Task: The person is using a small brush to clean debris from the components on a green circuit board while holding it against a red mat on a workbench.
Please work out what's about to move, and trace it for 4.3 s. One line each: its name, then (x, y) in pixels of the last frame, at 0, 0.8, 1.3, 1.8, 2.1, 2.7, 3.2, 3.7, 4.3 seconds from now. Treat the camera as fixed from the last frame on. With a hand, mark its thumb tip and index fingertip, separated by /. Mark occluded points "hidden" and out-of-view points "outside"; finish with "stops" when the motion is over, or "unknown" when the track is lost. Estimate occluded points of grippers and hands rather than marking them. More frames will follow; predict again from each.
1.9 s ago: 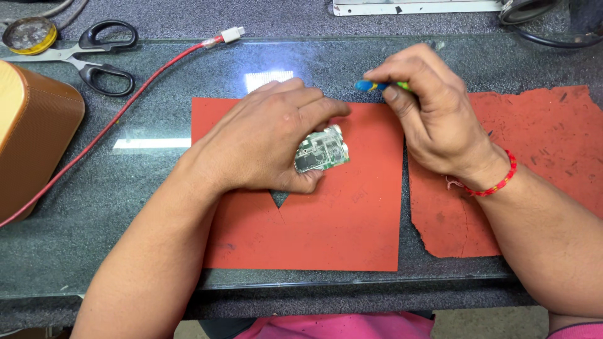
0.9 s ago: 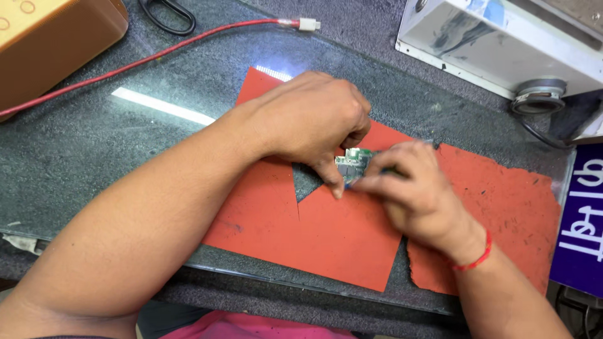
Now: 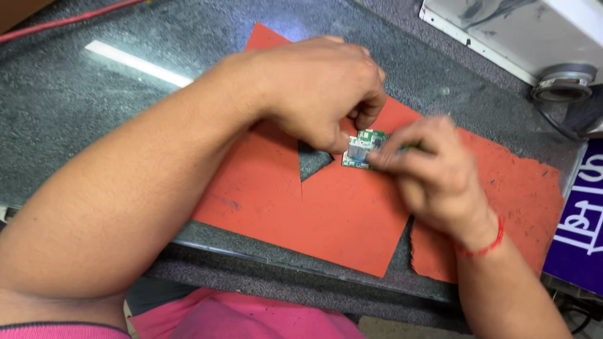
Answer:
small green circuit board: (366, 151) (368, 159) (364, 159) (363, 157) (359, 163) (364, 152) (361, 148) (363, 151) (365, 152)
small blue and green brush: (386, 152) (383, 156) (382, 162) (367, 165) (372, 177) (375, 160) (372, 154) (375, 148) (385, 146)
left hand: (343, 145)/(352, 122) (351, 131)/(354, 128) (350, 146)/(354, 131) (347, 141)/(350, 128) (339, 139)/(341, 132) (342, 172)/(353, 130) (335, 170)/(359, 126) (335, 169)/(371, 123) (335, 170)/(361, 130)
right hand: (391, 158)/(377, 161) (390, 160)/(374, 162) (385, 167)/(374, 165) (379, 175)/(365, 175) (370, 185)/(369, 187) (380, 171)/(365, 170) (380, 170)/(376, 169) (378, 162)/(369, 158) (387, 160)/(377, 157)

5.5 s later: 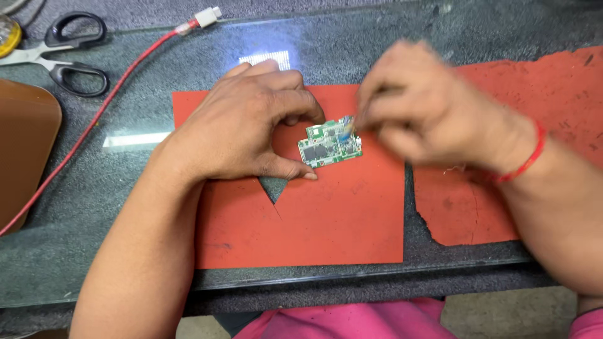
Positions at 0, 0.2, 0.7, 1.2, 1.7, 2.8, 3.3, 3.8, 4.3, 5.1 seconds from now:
small green circuit board: (330, 143) (331, 142) (330, 143) (329, 145) (326, 145) (323, 148) (325, 147) (319, 149) (321, 143) (324, 140)
small blue and green brush: (366, 115) (370, 114) (371, 122) (356, 120) (342, 124) (330, 139) (342, 138) (327, 149) (328, 124) (336, 136)
left hand: (307, 178)/(313, 124) (308, 178)/(316, 124) (306, 178)/(312, 126) (305, 178)/(311, 126) (303, 181)/(311, 125) (310, 181)/(313, 125) (308, 182)/(320, 111) (306, 183)/(318, 115) (309, 173)/(326, 94) (306, 186)/(321, 114)
right hand: (387, 124)/(373, 131) (383, 132)/(371, 137) (388, 135)/(376, 138) (376, 131)/(357, 134) (364, 132)/(340, 141) (348, 154)/(328, 153) (371, 150)/(344, 159) (351, 160)/(327, 166) (343, 136)/(326, 141) (350, 147)/(335, 151)

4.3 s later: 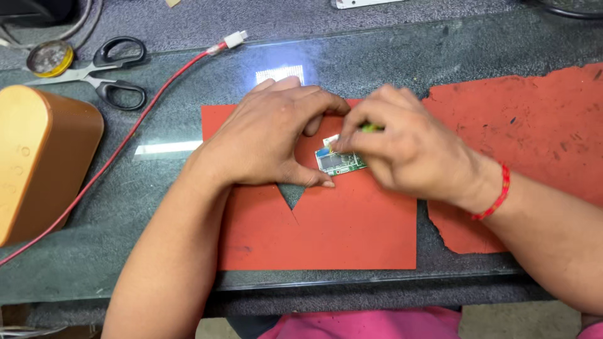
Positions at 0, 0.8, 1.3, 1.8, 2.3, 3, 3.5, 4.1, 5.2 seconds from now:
small green circuit board: (340, 155) (343, 153) (339, 158) (345, 159) (341, 163) (353, 162) (353, 161) (344, 162) (349, 156)
small blue and green brush: (348, 138) (354, 149) (349, 163) (361, 166) (351, 169) (374, 138) (372, 136) (351, 153) (385, 138)
left hand: (327, 184)/(347, 110) (324, 196)/(341, 129) (321, 197)/(338, 132) (327, 196)/(339, 133) (327, 199)/(339, 138) (330, 196)/(343, 143) (328, 199)/(340, 142) (324, 192)/(345, 121) (327, 189)/(340, 137)
right hand: (361, 150)/(345, 154) (368, 161)/(353, 164) (364, 177)/(344, 180) (380, 172)/(362, 183) (371, 176)/(350, 183) (395, 148)/(375, 148) (388, 144)/(367, 150) (370, 161)/(349, 169) (410, 145)/(396, 153)

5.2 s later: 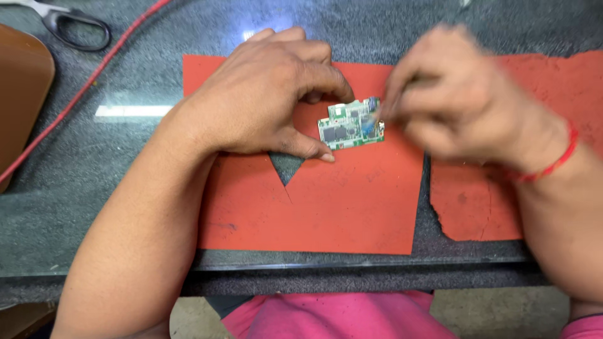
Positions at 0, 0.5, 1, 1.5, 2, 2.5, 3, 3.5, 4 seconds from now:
small green circuit board: (351, 125) (347, 128) (347, 129) (345, 131) (345, 129) (344, 128) (356, 135) (349, 138) (358, 136)
small blue and green brush: (390, 107) (386, 119) (375, 115) (365, 122) (364, 111) (362, 113) (378, 119) (360, 132) (373, 125)
left hand: (324, 161)/(344, 103) (321, 163)/(340, 104) (324, 161)/(342, 101) (321, 166)/(341, 105) (322, 164)/(344, 91) (318, 169)/(343, 92) (325, 170)/(347, 113) (328, 186)/(344, 116) (355, 175)/(347, 116)
right hand: (415, 117)/(402, 124) (407, 133)/(392, 136) (396, 134)/(380, 140) (386, 136)/(372, 139) (382, 125)/(359, 127) (382, 129)/(354, 128) (391, 126)/(366, 131) (376, 148)/(360, 154) (377, 138)/(363, 140)

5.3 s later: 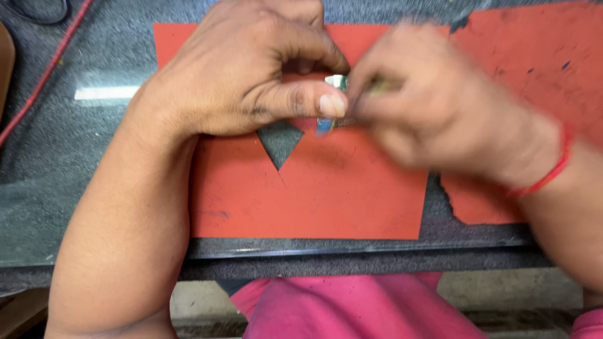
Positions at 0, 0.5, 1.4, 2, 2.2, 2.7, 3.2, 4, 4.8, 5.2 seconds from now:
small green circuit board: (341, 101) (345, 101) (345, 92) (347, 90) (342, 94) (323, 102) (321, 102) (323, 105) (323, 109) (328, 143)
small blue and green brush: (354, 105) (360, 106) (380, 75) (384, 71) (385, 87) (362, 109) (367, 110) (362, 112) (344, 111) (350, 121)
left hand: (350, 117)/(335, 71) (352, 117)/(337, 71) (343, 112)/(325, 67) (323, 139)/(326, 63) (314, 126)/(329, 59) (293, 133)/(318, 72) (289, 133)/(317, 73) (290, 129)/(290, 79) (288, 136)/(295, 90) (306, 168)/(287, 125)
right hand: (385, 110)/(360, 118) (390, 112)/(368, 122) (402, 86)/(381, 88) (409, 81)/(394, 84) (398, 105)/(388, 103) (391, 118)/(366, 126) (381, 128)/(374, 130) (372, 128)/(367, 133) (365, 121)/(347, 130) (363, 123)/(344, 132)

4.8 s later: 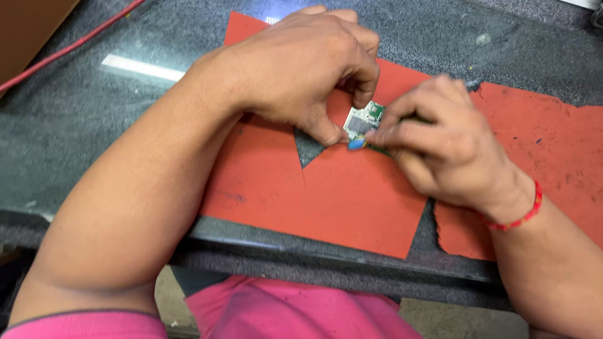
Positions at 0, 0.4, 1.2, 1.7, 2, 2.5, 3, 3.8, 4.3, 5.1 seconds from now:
small green circuit board: (367, 124) (360, 154) (375, 145) (375, 149) (371, 150) (370, 149) (367, 146) (362, 146) (368, 143) (370, 148)
small blue and green brush: (382, 132) (387, 140) (395, 172) (388, 166) (409, 144) (415, 137) (370, 160) (373, 168) (390, 163) (406, 140)
left hand: (329, 139)/(350, 103) (336, 169)/(332, 129) (372, 242)/(356, 178) (373, 240)/(346, 180) (373, 239)/(346, 181) (372, 239)/(344, 181) (369, 236)/(341, 179) (365, 234)/(337, 176) (371, 234)/(344, 174) (370, 238)/(344, 177)
right hand: (394, 144)/(382, 146) (393, 145)/(381, 147) (402, 188)/(379, 174) (393, 180)/(372, 169) (421, 150)/(399, 131) (421, 143)/(404, 128) (377, 173)/(353, 163) (380, 182)/(357, 171) (398, 176)/(373, 168) (417, 150)/(394, 136)

